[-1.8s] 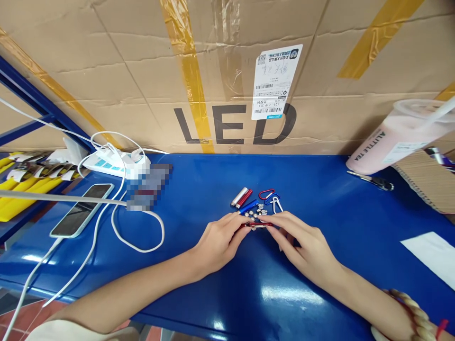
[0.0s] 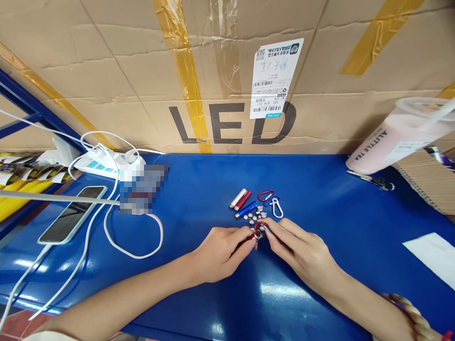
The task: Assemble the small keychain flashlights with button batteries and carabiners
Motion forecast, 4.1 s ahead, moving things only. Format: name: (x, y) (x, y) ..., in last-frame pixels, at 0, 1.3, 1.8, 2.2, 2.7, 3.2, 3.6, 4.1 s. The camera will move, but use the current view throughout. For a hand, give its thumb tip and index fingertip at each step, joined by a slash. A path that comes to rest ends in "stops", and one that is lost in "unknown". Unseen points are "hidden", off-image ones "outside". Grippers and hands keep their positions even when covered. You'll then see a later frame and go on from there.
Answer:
red flashlight body: (250, 237) (242, 242) (243, 239) (249, 244) (238, 225) (235, 228) (240, 233) (233, 206)
red carabiner: (261, 228) (276, 209) stops
silver flashlight end cap: (256, 234) (256, 234) (257, 231) (260, 238) (272, 222) (263, 227) (263, 226) (263, 223)
left hand: (253, 240)/(256, 250) (252, 241)/(254, 243) (253, 239)/(255, 237) (258, 248)/(257, 241) (248, 225)/(247, 221) (243, 226)/(242, 222) (247, 231)/(257, 230) (231, 212)/(243, 199)
right hand: (271, 236)/(256, 224) (273, 215)/(267, 200) (269, 220)/(261, 216) (260, 237)/(255, 237) (276, 221)/(269, 220) (271, 227)/(264, 224) (273, 224)/(265, 222) (270, 226)/(263, 225)

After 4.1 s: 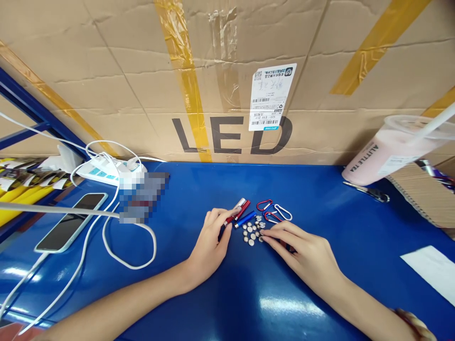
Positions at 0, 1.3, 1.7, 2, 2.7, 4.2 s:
red flashlight body: (232, 216) (222, 203) (222, 202) (222, 202) (225, 202) (226, 206)
left hand: (230, 222)/(242, 209) (231, 227)/(238, 214) (237, 238)/(248, 217) (238, 238)/(245, 219) (236, 231)/(239, 208) (236, 233)/(243, 234)
right hand: (268, 237)/(262, 235) (269, 235)/(262, 236) (275, 232)/(265, 231) (278, 228)/(266, 224) (278, 227)/(267, 221) (267, 242)/(263, 244)

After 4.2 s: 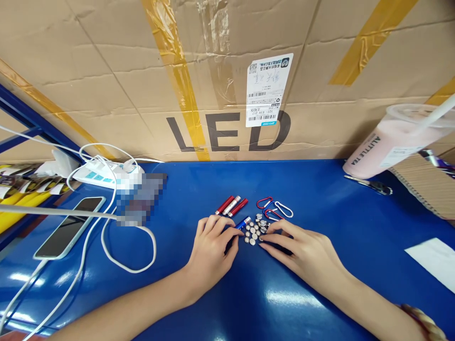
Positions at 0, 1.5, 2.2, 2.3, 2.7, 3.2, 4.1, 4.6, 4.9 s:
blue flashlight body: (242, 224) (243, 246) (248, 252) (249, 255) (250, 258) (233, 244) (237, 247) (245, 257) (246, 256)
silver button battery: (261, 240) (266, 239) (257, 252) (258, 254) (260, 257) hidden hidden hidden hidden
silver button battery: hidden hidden hidden hidden (252, 242) (251, 242) (255, 247) (258, 255) (256, 255)
left hand: (236, 233)/(243, 234) (249, 250)/(250, 250) (254, 255)/(256, 249) (255, 259)/(256, 251) (256, 262)/(257, 253) (240, 243)/(241, 249) (242, 246)/(244, 256) (254, 260)/(257, 253) (255, 259)/(258, 252)
right hand: (267, 242)/(264, 243) (275, 242)/(269, 243) (266, 256)/(257, 254) (268, 257)/(258, 257) (269, 257)/(262, 260) (262, 250)/(252, 244) (263, 251)/(256, 250) (270, 258)/(265, 254) (270, 259)/(260, 254)

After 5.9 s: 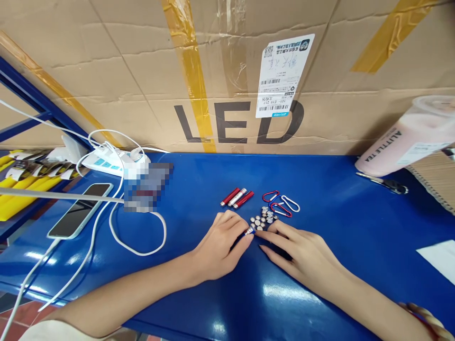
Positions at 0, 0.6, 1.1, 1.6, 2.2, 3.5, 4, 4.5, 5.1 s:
blue flashlight body: (246, 234) (247, 239) (251, 254) (252, 259) (248, 241) (249, 244) stops
left hand: (250, 232)/(250, 240) (254, 242)/(254, 248) (261, 260)/(261, 259) (261, 265)/(259, 261) (257, 245)/(256, 243) (257, 245)/(259, 245) stops
right hand: (266, 242)/(253, 233) (266, 240)/(254, 228) (265, 243)/(263, 240) (265, 238)/(260, 237) (270, 236)/(262, 231) (274, 224)/(266, 214) (276, 227)/(264, 220) (278, 231)/(265, 229) (271, 231)/(265, 228)

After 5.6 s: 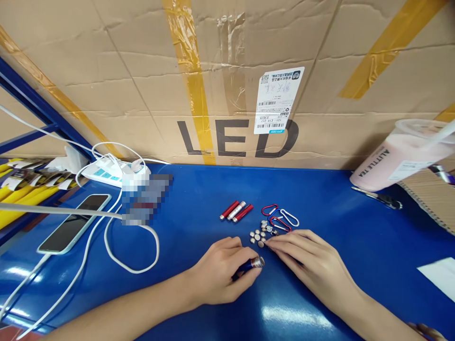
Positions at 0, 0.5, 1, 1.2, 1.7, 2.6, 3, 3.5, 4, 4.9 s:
silver flashlight end cap: hidden hidden hidden hidden hidden (268, 246) (266, 246) (266, 249) (269, 258) (267, 270)
right hand: (277, 247)/(267, 244) (278, 249)/(268, 244) (274, 251)/(266, 245) (276, 249)/(268, 245) (276, 249)/(268, 245) (272, 247)/(268, 243) (272, 248)/(268, 247) (272, 249)/(267, 249) (275, 254)/(271, 258) (263, 265)/(274, 276)

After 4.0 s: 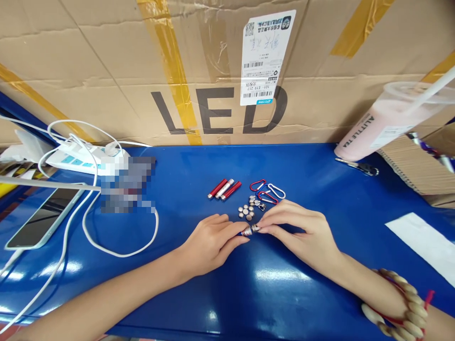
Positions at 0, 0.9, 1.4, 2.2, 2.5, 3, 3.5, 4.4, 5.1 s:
silver flashlight end cap: (255, 228) (253, 239) (256, 239) (252, 240) (251, 239) (251, 229) (253, 239) stops
left hand: (248, 238)/(248, 230) (245, 240)/(251, 235) (246, 240)/(255, 229) (245, 242)/(251, 236) (242, 236)/(257, 230) (243, 230)/(249, 225) (247, 239)/(245, 239) (243, 236)/(247, 240) (247, 240)/(247, 245)
right hand: (261, 224)/(257, 228) (250, 235)/(260, 244) (250, 238)/(261, 242) (251, 239)/(258, 260) (249, 236)/(256, 260) (262, 229)/(255, 228) (262, 233)/(257, 240) (253, 232)/(253, 241) (255, 234)/(254, 245)

